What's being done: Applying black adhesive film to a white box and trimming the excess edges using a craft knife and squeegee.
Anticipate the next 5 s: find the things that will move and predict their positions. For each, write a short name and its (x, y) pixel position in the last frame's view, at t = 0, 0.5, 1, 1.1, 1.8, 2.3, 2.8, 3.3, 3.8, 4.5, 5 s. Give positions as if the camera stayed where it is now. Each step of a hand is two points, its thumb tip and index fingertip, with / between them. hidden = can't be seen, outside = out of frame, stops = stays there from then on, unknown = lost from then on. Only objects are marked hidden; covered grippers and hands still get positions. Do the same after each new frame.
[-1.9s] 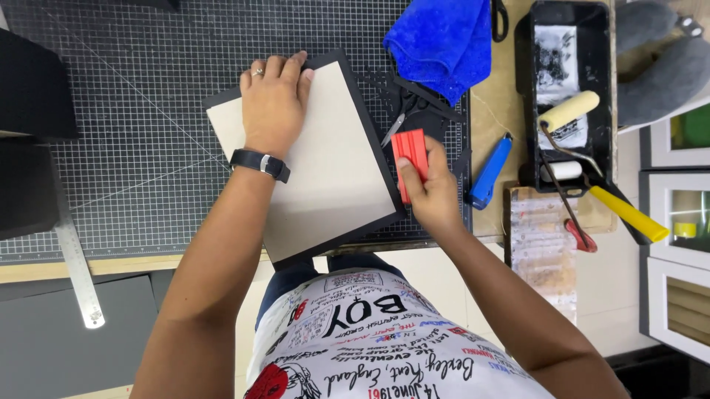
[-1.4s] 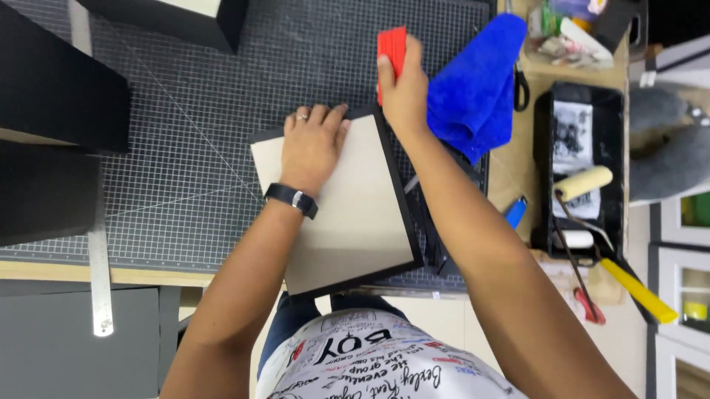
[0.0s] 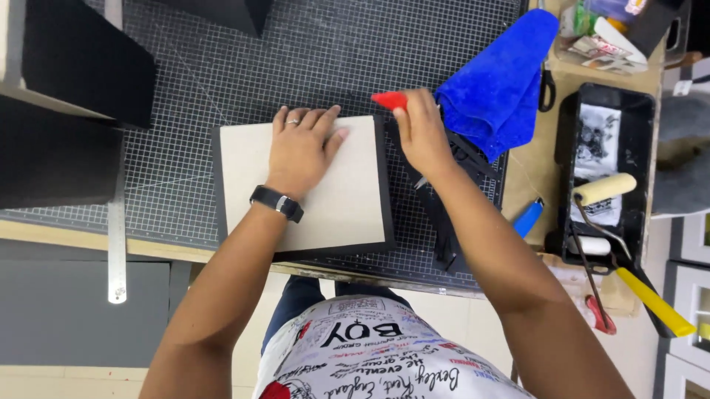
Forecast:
red plastic squeegee: (390, 101) (429, 235) (415, 223) (413, 222) (411, 219) (408, 216) (400, 101) (398, 215) (407, 251) (403, 270) (393, 118)
left hand: (345, 134)/(339, 109) (346, 132)/(340, 111) (345, 133)/(338, 113) (344, 132)/(339, 113) (345, 131)/(338, 113) (346, 132)/(337, 110) (344, 132)/(337, 110) (345, 132)/(338, 109) (344, 134)/(338, 111) (341, 134)/(338, 109) (242, 287)/(210, 203)
right hand: (393, 114)/(396, 107) (419, 252)/(416, 242) (410, 218)/(412, 212) (406, 217)/(409, 210) (402, 212)/(403, 202) (400, 212)/(405, 207) (392, 97)/(403, 92) (400, 222)/(394, 209) (413, 262)/(407, 249) (401, 277)/(413, 264) (396, 125)/(392, 113)

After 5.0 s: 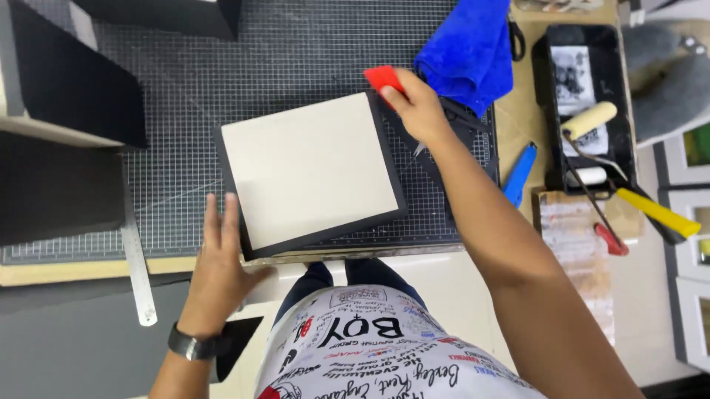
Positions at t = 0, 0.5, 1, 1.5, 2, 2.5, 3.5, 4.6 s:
red plastic squeegee: (384, 82) (436, 174) (408, 190) (406, 190) (404, 188) (404, 194) (357, 73) (343, 63)
left hand: (273, 272)/(229, 193) (226, 138)/(222, 92) (288, 113)/(266, 91) (287, 111)/(267, 93) (288, 112)/(270, 94) (287, 111)/(270, 93) (285, 109)/(269, 89) (311, 271)/(329, 182)
right hand: (388, 88)/(381, 78) (428, 174)/(427, 166) (402, 190)/(401, 188) (399, 188)/(400, 189) (396, 189)/(400, 185) (397, 193)/(400, 189) (349, 72)/(356, 75) (340, 64)/(342, 61)

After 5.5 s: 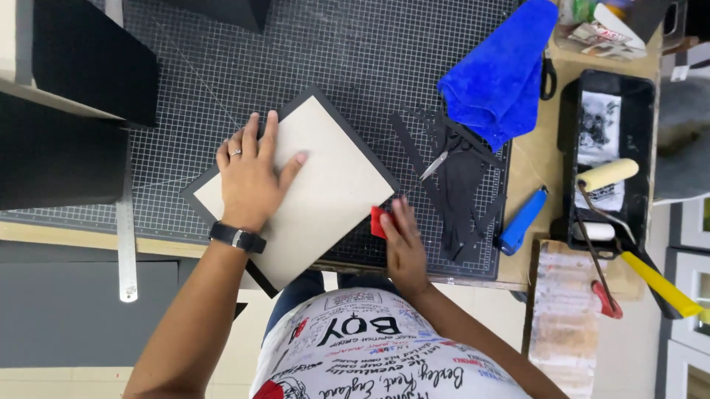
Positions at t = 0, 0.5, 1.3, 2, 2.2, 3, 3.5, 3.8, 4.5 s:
red plastic squeegee: (380, 222) (421, 186) (348, 102) (365, 111) (351, 98) (412, 182) (402, 189) (396, 170) (394, 112)
left hand: (304, 158)/(273, 114) (307, 159)/(280, 113) (333, 134)/(314, 98) (333, 133)/(317, 99) (332, 133)/(316, 99) (334, 132)/(318, 99) (333, 131)/(318, 100) (333, 132)/(317, 98) (301, 147)/(278, 104)
right hand: (396, 231)/(391, 211) (423, 205)/(427, 180) (360, 114)/(347, 101) (376, 125)/(372, 106) (362, 115)/(354, 96) (403, 191)/(405, 177) (392, 197)/(393, 186) (383, 177)/(390, 164) (383, 120)/(398, 104)

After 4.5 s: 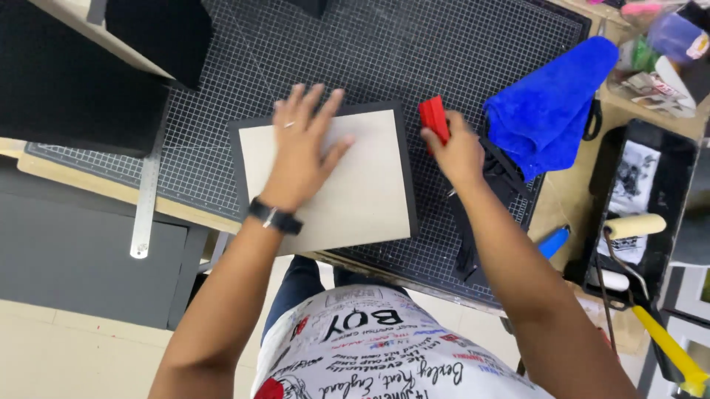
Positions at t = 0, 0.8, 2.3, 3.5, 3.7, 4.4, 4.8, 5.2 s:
white box covered in black film: (324, 180) (355, 207) (375, 203) (353, 201) stops
red plastic squeegee: (435, 120) (433, 115) (433, 115) (472, 198) (482, 150) (445, 268) (495, 271) (485, 184)
left hand: (349, 137)/(336, 89) (162, 210)/(196, 135) (492, 211)/(452, 148) (455, 216)/(450, 195) (449, 215)/(446, 195) (447, 213)/(447, 193) (452, 206)/(445, 193) (461, 207)/(447, 213)
right hand: (428, 126)/(446, 113) (529, 171)/(481, 201) (621, 271)/(620, 268) (476, 208)/(484, 182) (482, 170)/(495, 141) (450, 282)/(455, 256) (486, 280)/(507, 256) (484, 187)/(498, 173)

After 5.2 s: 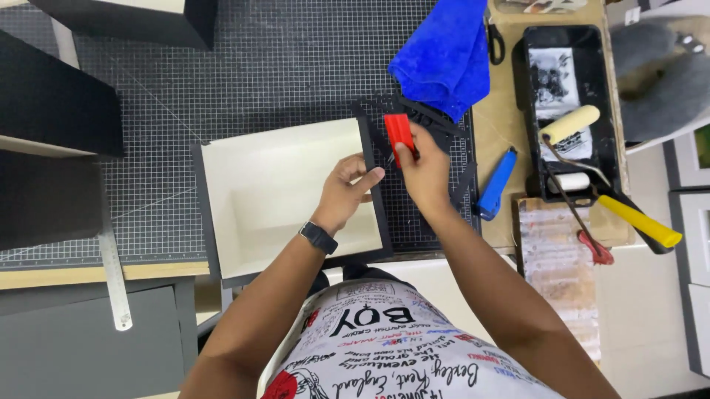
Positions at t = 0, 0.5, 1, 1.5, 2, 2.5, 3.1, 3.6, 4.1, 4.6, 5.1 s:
white box covered in black film: (292, 199) (292, 202) (295, 203) (290, 201) (279, 189) (266, 174) (228, 160) (237, 158) (242, 157) (249, 167) (251, 166)
red plastic squeegee: (399, 137) (369, 114) (448, 153) stops
black-handled scissors: (412, 128) (412, 128) (412, 128) (412, 128) (412, 128) (412, 128) (412, 128) (413, 125) (455, 114) (382, 228) (381, 230)
white bone folder: outside outside outside (471, 65) (402, 137) (409, 174) stops
left hand: (385, 167)/(377, 178) (384, 165)/(375, 179) (402, 183)/(382, 203) (393, 187)/(388, 200) (385, 180)/(378, 194) (340, 165)/(331, 169) (278, 200)/(299, 217) (307, 173)/(306, 158) (314, 157)/(312, 137) (325, 174)/(323, 154) (325, 176)/(322, 154)
right hand: (399, 141)/(407, 123) (381, 127)/(376, 106) (505, 29)/(518, 13) outside (431, 178)/(418, 171) (497, 197)/(503, 192) (429, 136)/(426, 132) (431, 120)/(425, 109) (456, 138)/(470, 135) (377, 258)/(373, 267) (377, 254)/(376, 271)

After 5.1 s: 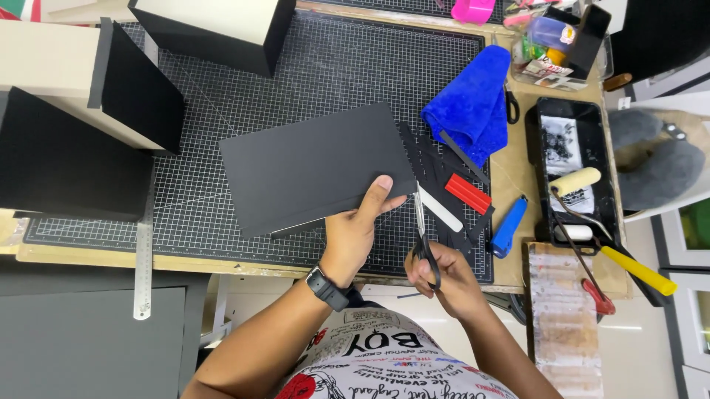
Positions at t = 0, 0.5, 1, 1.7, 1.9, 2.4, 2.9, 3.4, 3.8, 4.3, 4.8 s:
white box covered in black film: (317, 170) (311, 169) (309, 170) (317, 159) (317, 159) (333, 157) (330, 155) (329, 157) (327, 157) (325, 156) (334, 153)
black-handled scissors: (423, 236) (440, 234) (461, 179) (435, 228) (355, 258) (296, 260) (284, 257) (278, 256) (284, 254) (319, 216) (376, 203)
left hand: (385, 183)/(380, 167) (381, 179)/(378, 164) (378, 181)/(374, 170) (347, 252)/(353, 222) (220, 224)/(213, 189) (255, 216)/(251, 189) (250, 215)/(247, 186) (248, 215)/(247, 186) (244, 214)/(243, 186) (242, 212)/(244, 202) (283, 227)/(219, 163)
right hand: (416, 259)/(411, 277) (426, 255)/(418, 269) (416, 192)/(441, 185) (396, 241)/(411, 233) (345, 284)/(351, 277) (291, 286)/(298, 292) (279, 281)/(286, 295) (276, 282)/(282, 299) (286, 278)/(295, 299) (291, 235)/(320, 229) (349, 224)/(359, 211)

